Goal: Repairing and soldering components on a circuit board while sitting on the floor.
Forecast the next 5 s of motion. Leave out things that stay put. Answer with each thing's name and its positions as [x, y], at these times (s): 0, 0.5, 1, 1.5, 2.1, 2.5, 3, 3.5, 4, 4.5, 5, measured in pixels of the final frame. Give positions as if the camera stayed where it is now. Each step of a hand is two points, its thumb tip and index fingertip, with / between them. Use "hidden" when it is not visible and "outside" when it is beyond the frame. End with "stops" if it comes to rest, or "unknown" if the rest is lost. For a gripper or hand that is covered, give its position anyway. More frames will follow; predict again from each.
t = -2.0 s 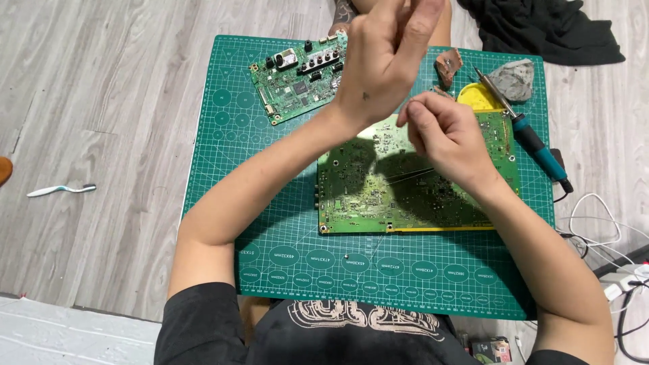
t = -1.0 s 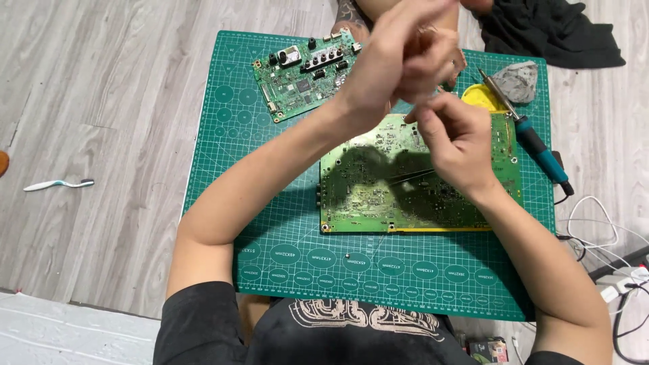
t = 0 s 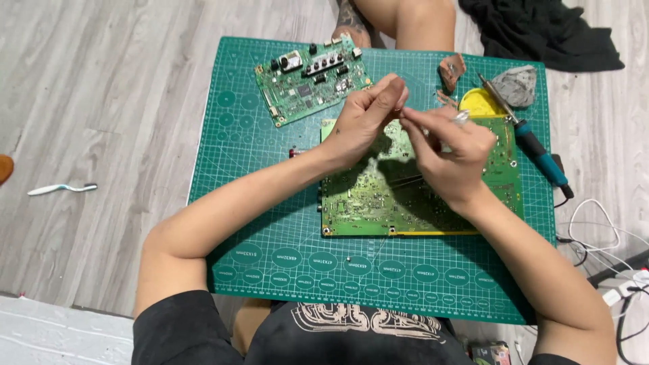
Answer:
thin copper wire bundle: [401, 115] [397, 122] [419, 98] [413, 112] [407, 128] [403, 123] [413, 117] [405, 150] [405, 128] [414, 131] [412, 126]
left hand: [398, 82]/[399, 115] [367, 73]/[384, 92] [413, 102]/[394, 84] [413, 132]/[440, 96] [408, 130]/[395, 116] [402, 108]/[382, 136] [410, 101]/[397, 117] [414, 147]/[383, 129] [398, 123]/[382, 148] [410, 116]/[410, 124] [408, 118]/[404, 142]
right hand: [404, 115]/[402, 113] [391, 138]/[389, 121] [408, 126]/[398, 97] [421, 118]/[416, 126] [406, 141]/[391, 143] [409, 127]/[411, 130] [412, 118]/[418, 112] [414, 150]/[409, 170] [422, 118]/[421, 122] [427, 118]/[418, 110] [433, 117]/[414, 107]

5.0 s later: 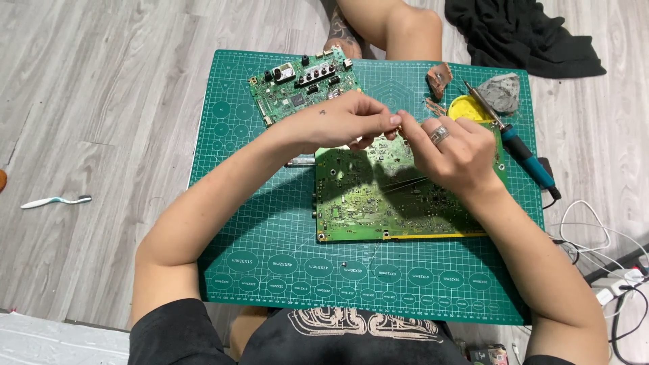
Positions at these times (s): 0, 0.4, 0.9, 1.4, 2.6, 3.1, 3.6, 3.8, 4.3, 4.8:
thin copper wire bundle: [399, 129] [398, 131] [409, 125] [410, 129] [412, 125] [396, 121] [414, 129] [415, 123] [409, 128] [414, 116]
left hand: [395, 121]/[392, 144] [397, 123]/[389, 140] [409, 127]/[405, 125] [416, 134]/[392, 135] [418, 113]/[397, 114] [393, 118]/[388, 119] [416, 126]/[403, 131] [409, 119]/[407, 122] [402, 121]/[392, 114] [405, 104]/[399, 105]
right hand: [418, 120]/[400, 111] [396, 135]/[403, 122] [419, 107]/[425, 151] [409, 123]/[434, 157] [417, 116]/[420, 147] [403, 128]/[402, 101] [424, 123]/[440, 157] [425, 117]/[435, 153] [418, 120]/[416, 130] [431, 104]/[411, 109]

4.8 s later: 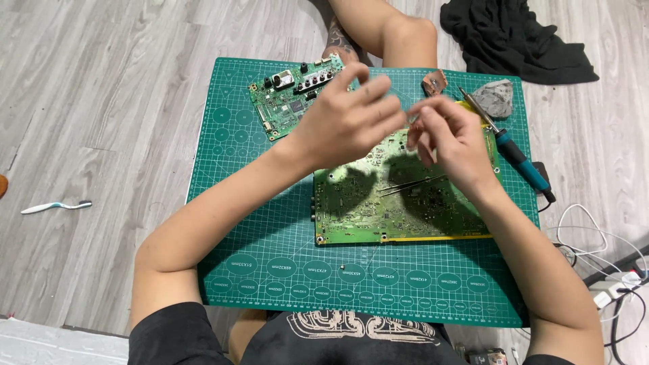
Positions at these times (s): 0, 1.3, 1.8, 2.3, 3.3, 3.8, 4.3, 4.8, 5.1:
thin copper wire bundle: [411, 121] [407, 129] [400, 126] [403, 135] [396, 127] [403, 138] [399, 126] [401, 126] [406, 123]
left hand: [401, 109]/[396, 110] [402, 111]/[381, 119] [400, 117]/[383, 120] [411, 124]/[387, 131] [393, 124]/[383, 122] [392, 121]/[386, 130] [393, 114]/[395, 116] [393, 129]/[392, 122] [399, 120]/[398, 117]
right hand: [426, 109]/[407, 115] [420, 115]/[415, 141] [408, 125]/[406, 125] [412, 127]/[412, 156] [406, 126]/[405, 119] [412, 139]/[412, 155] [411, 121]/[410, 122] [414, 125]/[414, 124] [416, 130]/[413, 139]

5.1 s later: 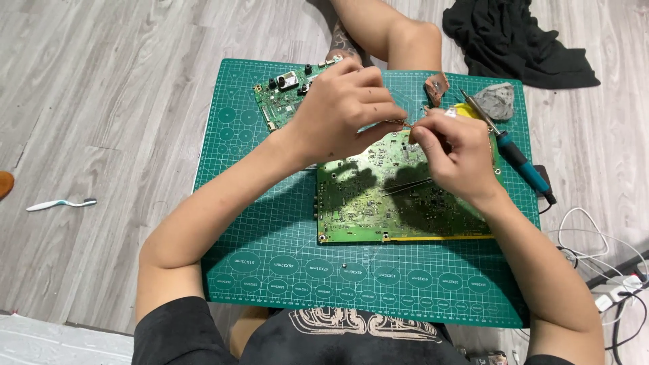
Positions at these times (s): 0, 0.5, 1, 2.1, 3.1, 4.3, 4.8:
thin copper wire bundle: [407, 125] [404, 126] [406, 143] [397, 177] [377, 191] [377, 194] [375, 198]
left hand: [400, 122]/[399, 118] [400, 121]/[390, 122] [404, 129]/[400, 131] [384, 172]/[382, 177] [367, 189]/[367, 184] [369, 187]/[365, 188] [375, 202]/[376, 184]
right hand: [417, 132]/[413, 141] [407, 131]/[404, 114] [416, 143]/[411, 156] [407, 171]/[407, 193] [390, 186]/[388, 185] [390, 191]/[389, 193] [390, 197]/[389, 199]

